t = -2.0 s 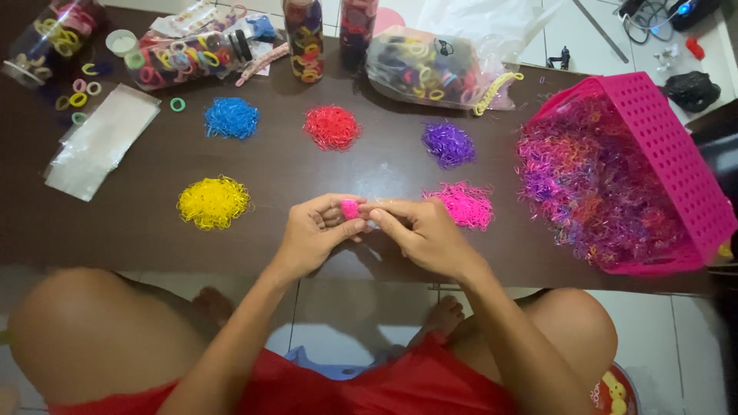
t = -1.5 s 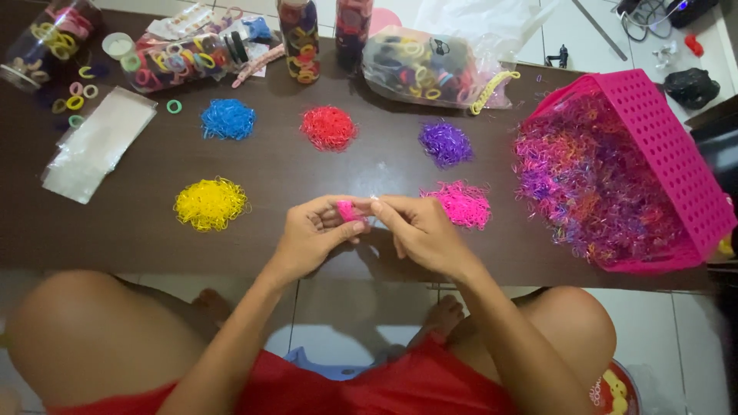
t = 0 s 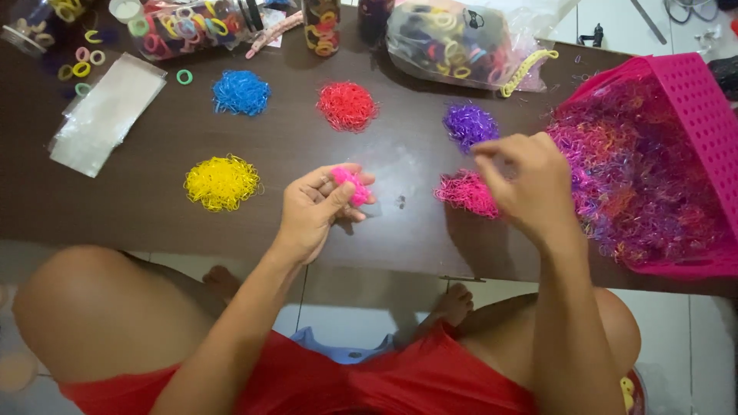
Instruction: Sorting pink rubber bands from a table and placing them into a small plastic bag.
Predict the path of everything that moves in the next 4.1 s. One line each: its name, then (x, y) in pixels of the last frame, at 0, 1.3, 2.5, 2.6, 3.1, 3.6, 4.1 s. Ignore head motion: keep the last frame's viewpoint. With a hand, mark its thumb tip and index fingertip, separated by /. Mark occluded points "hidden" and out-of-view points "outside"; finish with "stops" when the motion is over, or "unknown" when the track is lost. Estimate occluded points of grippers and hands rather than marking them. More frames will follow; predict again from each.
right hand: (474, 159)/(474, 153) (444, 166)/(446, 164) (436, 174)/(438, 171) (437, 174)/(439, 171) (435, 177)/(437, 172) stops

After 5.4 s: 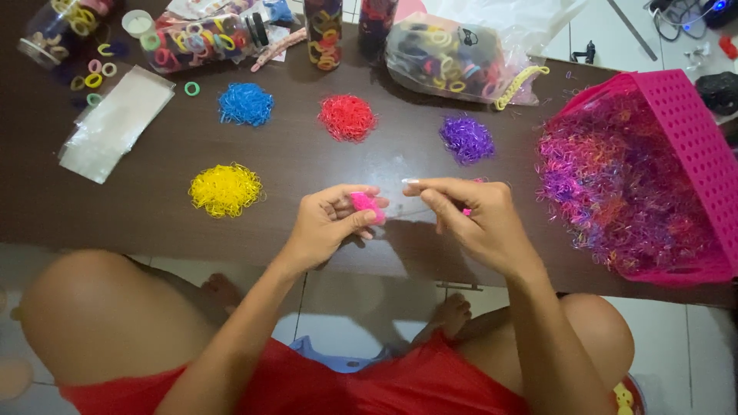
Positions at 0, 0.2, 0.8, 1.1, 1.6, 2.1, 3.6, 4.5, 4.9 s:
right hand: (425, 192)/(408, 190) (410, 210)/(395, 197) (397, 214)/(381, 211) (399, 212)/(380, 211) (398, 211)/(380, 209) (394, 216)/(378, 210) (399, 210)/(379, 206) stops

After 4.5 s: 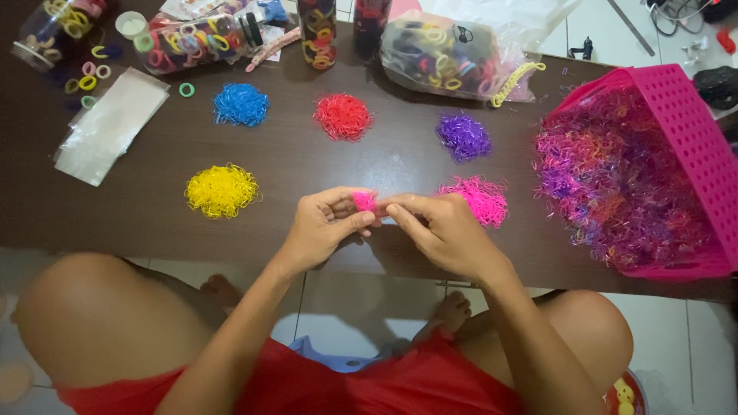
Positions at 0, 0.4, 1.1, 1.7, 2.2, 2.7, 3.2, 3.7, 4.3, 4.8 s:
small clear plastic bag of pink rubber bands: (376, 206) (377, 204) (376, 203) (376, 203) (376, 202) (376, 186) stops
left hand: (374, 216)/(375, 193) (374, 213)/(374, 193) (374, 214)/(375, 193) (375, 215)/(375, 194) (373, 213)/(374, 192) (357, 197)/(358, 183) (355, 195)/(356, 178) (355, 196)/(357, 181) (357, 195)/(359, 184) (360, 199)/(360, 188)
right hand: (398, 209)/(378, 206) (399, 208)/(382, 204) (398, 206)/(381, 205) (399, 206)/(380, 204) (399, 205)/(381, 204) (504, 152)/(499, 146) (460, 181)/(461, 173) (460, 172)/(463, 170) (453, 174)/(451, 171) (451, 173)/(450, 172)

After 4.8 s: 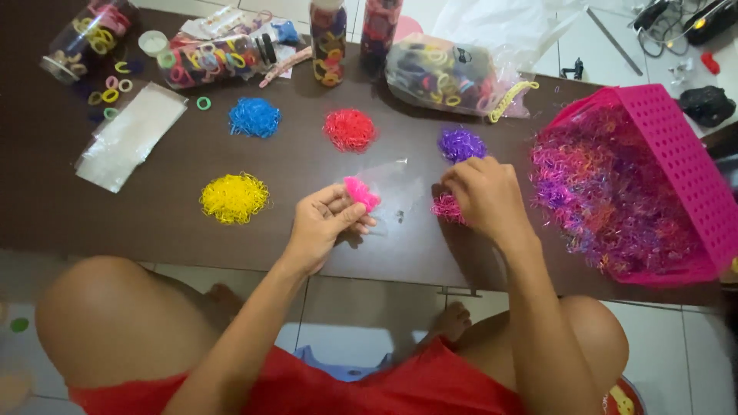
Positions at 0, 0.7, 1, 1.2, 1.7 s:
left hand: (363, 206)/(363, 196) (371, 212)/(369, 196) (372, 213)/(370, 196) (369, 213)/(367, 195) (377, 223)/(375, 200)
right hand: (449, 183)/(448, 182) (457, 173)/(454, 164) (429, 193)/(421, 184) (442, 189)/(417, 181) (406, 209)/(379, 202)

